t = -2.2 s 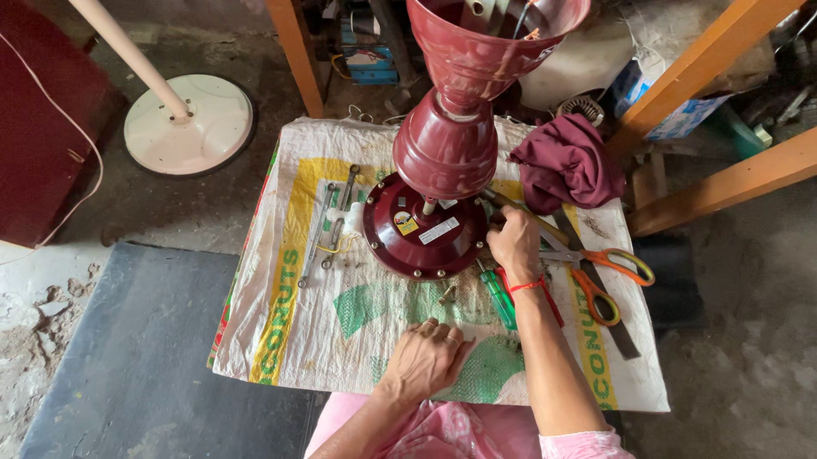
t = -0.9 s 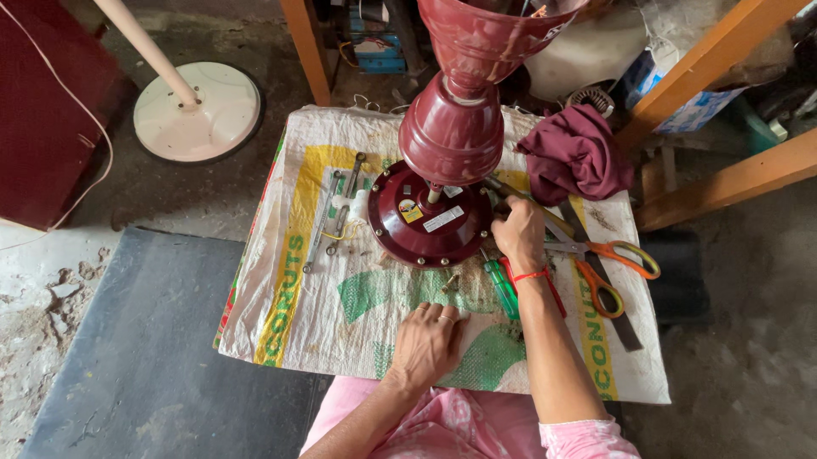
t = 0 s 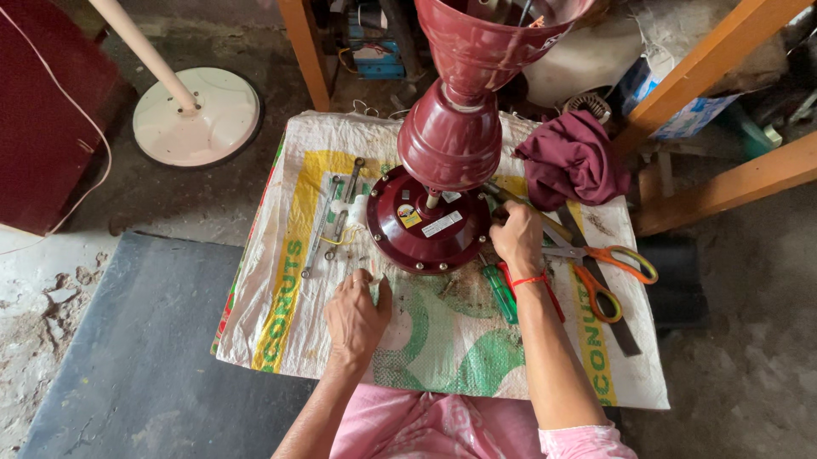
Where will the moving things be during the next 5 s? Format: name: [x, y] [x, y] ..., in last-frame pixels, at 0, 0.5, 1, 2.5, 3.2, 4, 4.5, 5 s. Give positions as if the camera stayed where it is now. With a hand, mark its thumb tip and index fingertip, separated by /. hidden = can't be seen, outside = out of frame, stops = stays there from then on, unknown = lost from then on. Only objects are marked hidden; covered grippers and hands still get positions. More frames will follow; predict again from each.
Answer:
small metal bolt: [448, 286] [448, 286] [448, 286] [437, 224] [435, 206] [434, 200] stops
left hand: [382, 279]/[366, 282] [324, 236]/[307, 238] [352, 242]/[345, 235] [428, 231]/[431, 233] [407, 202]/[408, 206] [421, 211]/[420, 204] [428, 212]/[426, 201] [433, 211]/[433, 205]
right hand: [499, 225]/[504, 210] [498, 225]/[506, 205] [498, 226]/[505, 211] [437, 233]/[441, 231] [439, 205]/[449, 199] [437, 204]/[439, 200] [440, 205]/[442, 201] [444, 207]/[446, 200]

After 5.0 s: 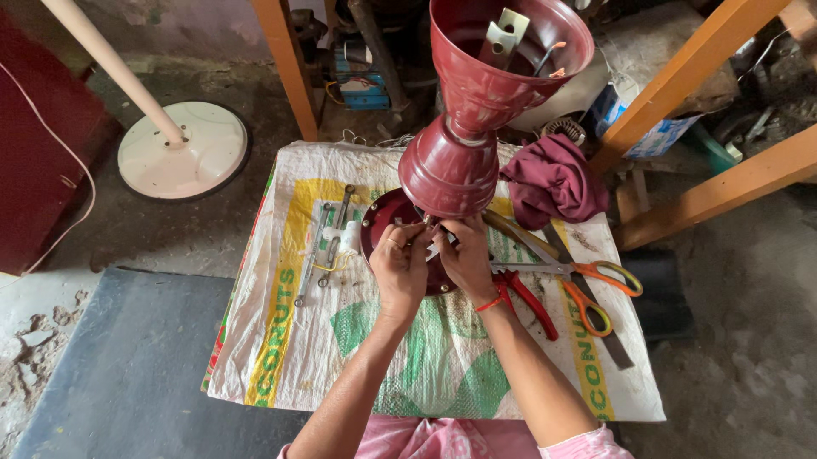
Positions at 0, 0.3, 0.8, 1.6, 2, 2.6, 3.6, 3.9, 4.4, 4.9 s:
green-handled screwdriver: [490, 303] [490, 303] [490, 303] [490, 303] [490, 303] [490, 303] [490, 303] [485, 294] [516, 289] [477, 286]
small metal bolt: [426, 222] [427, 222] [427, 223] [426, 226] [407, 226] [410, 228] hidden hidden [462, 316] [462, 316]
left hand: [424, 235]/[424, 229] [416, 228]/[417, 227] [420, 236]/[421, 233] [425, 236]/[425, 234] [404, 239]/[408, 234] [407, 240]/[412, 236] [447, 327]/[452, 310] [447, 330]/[451, 312] [445, 295]/[432, 270] [452, 297]/[405, 235]
right hand: [434, 229]/[436, 223] [431, 228]/[435, 224] [433, 230]/[435, 216] [428, 229]/[427, 222] [423, 226]/[427, 214] [424, 226]/[422, 215] [499, 274]/[510, 269] [498, 316]/[502, 281] [521, 307]/[531, 290] [485, 305]/[491, 284]

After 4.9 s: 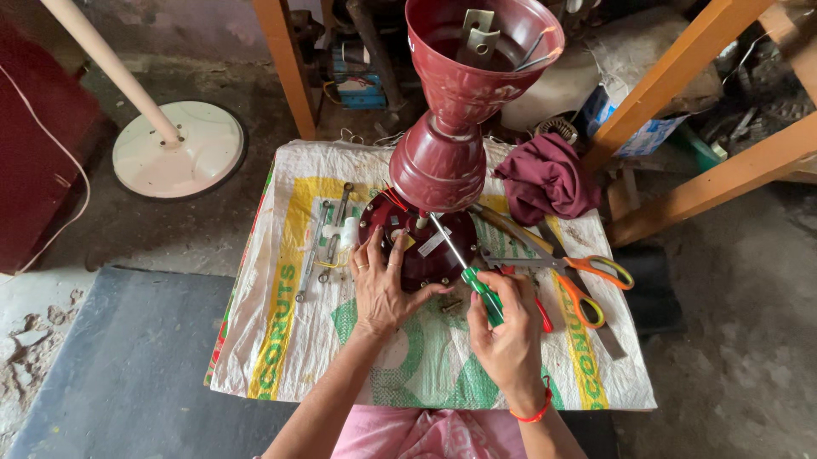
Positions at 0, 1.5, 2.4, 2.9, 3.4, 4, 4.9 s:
green-handled screwdriver: [470, 277] [455, 276] [486, 256] [482, 259] [480, 258] [480, 259] [474, 254]
left hand: [446, 290]/[399, 229] [422, 216]/[427, 193] [432, 216]/[424, 200] [432, 219]/[425, 200] [430, 219]/[425, 201] [430, 222]/[425, 202] [436, 217]/[431, 199]
right hand: [478, 295]/[483, 274] [462, 295]/[463, 271] [498, 264]/[491, 255] [493, 266]/[485, 255] [490, 272]/[489, 258] [489, 270]/[486, 254] [479, 264]/[479, 249]

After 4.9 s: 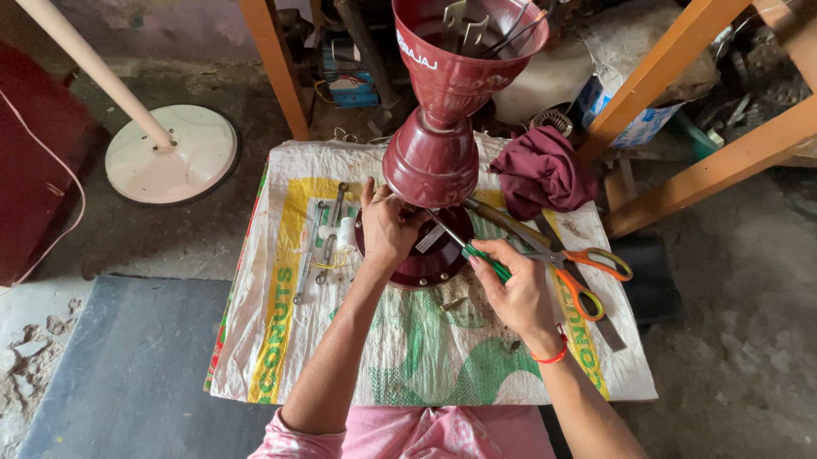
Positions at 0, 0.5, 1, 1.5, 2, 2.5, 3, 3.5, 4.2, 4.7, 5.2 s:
green-handled screwdriver: [470, 250] [519, 246] [510, 245] stops
small metal bolt: [453, 303] [453, 303] [443, 306] [449, 290] [455, 273] [430, 216] [428, 216] [425, 213] hidden hidden hidden
left hand: [430, 214]/[424, 196] [431, 211]/[422, 198] [430, 211]/[422, 196] [431, 212]/[424, 200] [433, 215]/[426, 197] [427, 215]/[422, 198] [422, 212]/[419, 200] [420, 215]/[420, 199] [423, 217]/[421, 201] [416, 248]/[410, 214] [359, 274]/[353, 257]
right hand: [475, 260]/[474, 244] [524, 253]/[530, 241] [435, 309]/[448, 298] [447, 308]/[450, 304] [463, 284]/[459, 281] [443, 225]/[442, 219] [440, 222]/[437, 218] [433, 218]/[432, 211] [430, 217]/[432, 222] [423, 215]/[416, 208] [420, 216]/[419, 214]

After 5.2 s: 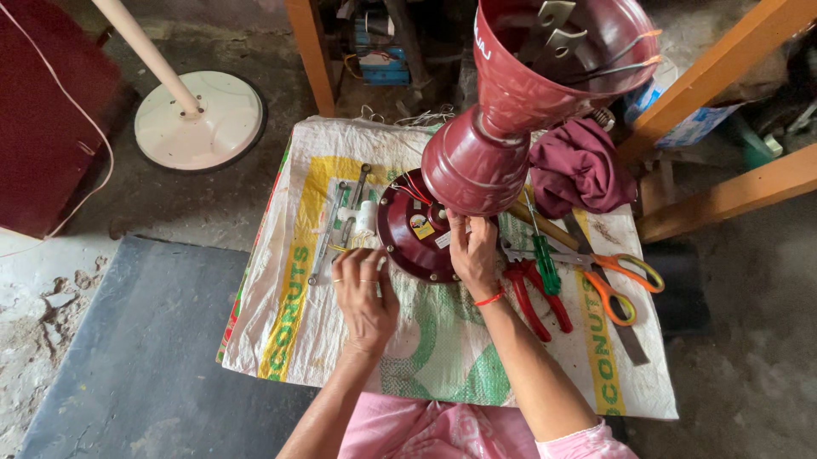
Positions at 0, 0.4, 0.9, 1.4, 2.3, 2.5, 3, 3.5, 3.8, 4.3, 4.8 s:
maroon ceiling fan motor with downrod and canopies: [472, 166] [472, 166] [463, 146] [461, 154] [459, 152] [465, 150] [463, 148] [450, 163] [451, 162] stops
left hand: [382, 262]/[378, 245] [347, 265]/[321, 248] [419, 230]/[398, 206] [473, 216]/[437, 206] [459, 197]/[452, 192] [464, 197]/[453, 191] [445, 206]/[448, 199] [446, 214]/[444, 199] [447, 216]/[441, 201] [449, 215]/[446, 193] [450, 215]/[446, 191]
right hand: [450, 208]/[448, 205] [448, 208]/[449, 210] [494, 202]/[494, 194] [515, 233]/[512, 212] [516, 214]/[521, 204] [525, 202]/[524, 188] [499, 202]/[494, 202] [480, 199]/[477, 193] [472, 206]/[471, 198] [476, 205]/[477, 201] [480, 197]/[486, 197]

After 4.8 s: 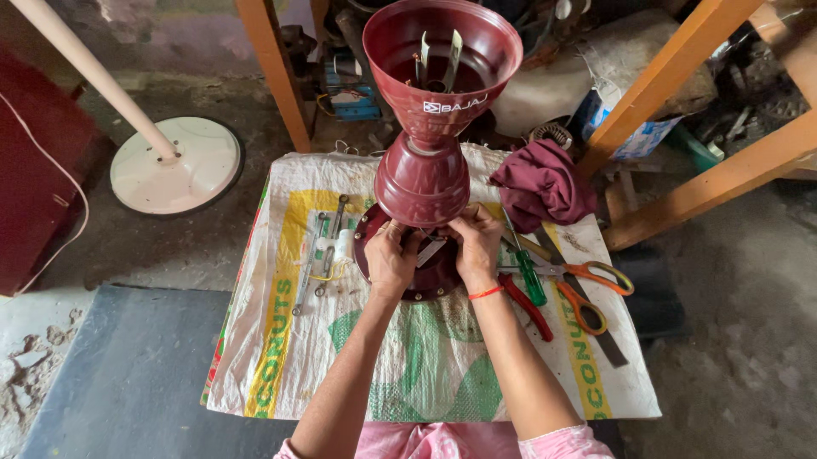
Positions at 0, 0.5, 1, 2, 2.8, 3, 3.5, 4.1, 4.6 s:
left hand: [421, 234]/[415, 211] [421, 233]/[414, 215] [421, 232]/[414, 208] [417, 227]/[413, 215] [406, 228]/[409, 214] [407, 223]/[409, 214] stops
right hand: [447, 214]/[453, 214] [436, 219]/[441, 210] [437, 220]/[437, 213] [442, 216]/[446, 207] [448, 235]/[441, 218] [441, 238]/[438, 226] [437, 240]/[435, 221] [429, 237]/[434, 214] [429, 236]/[436, 218]

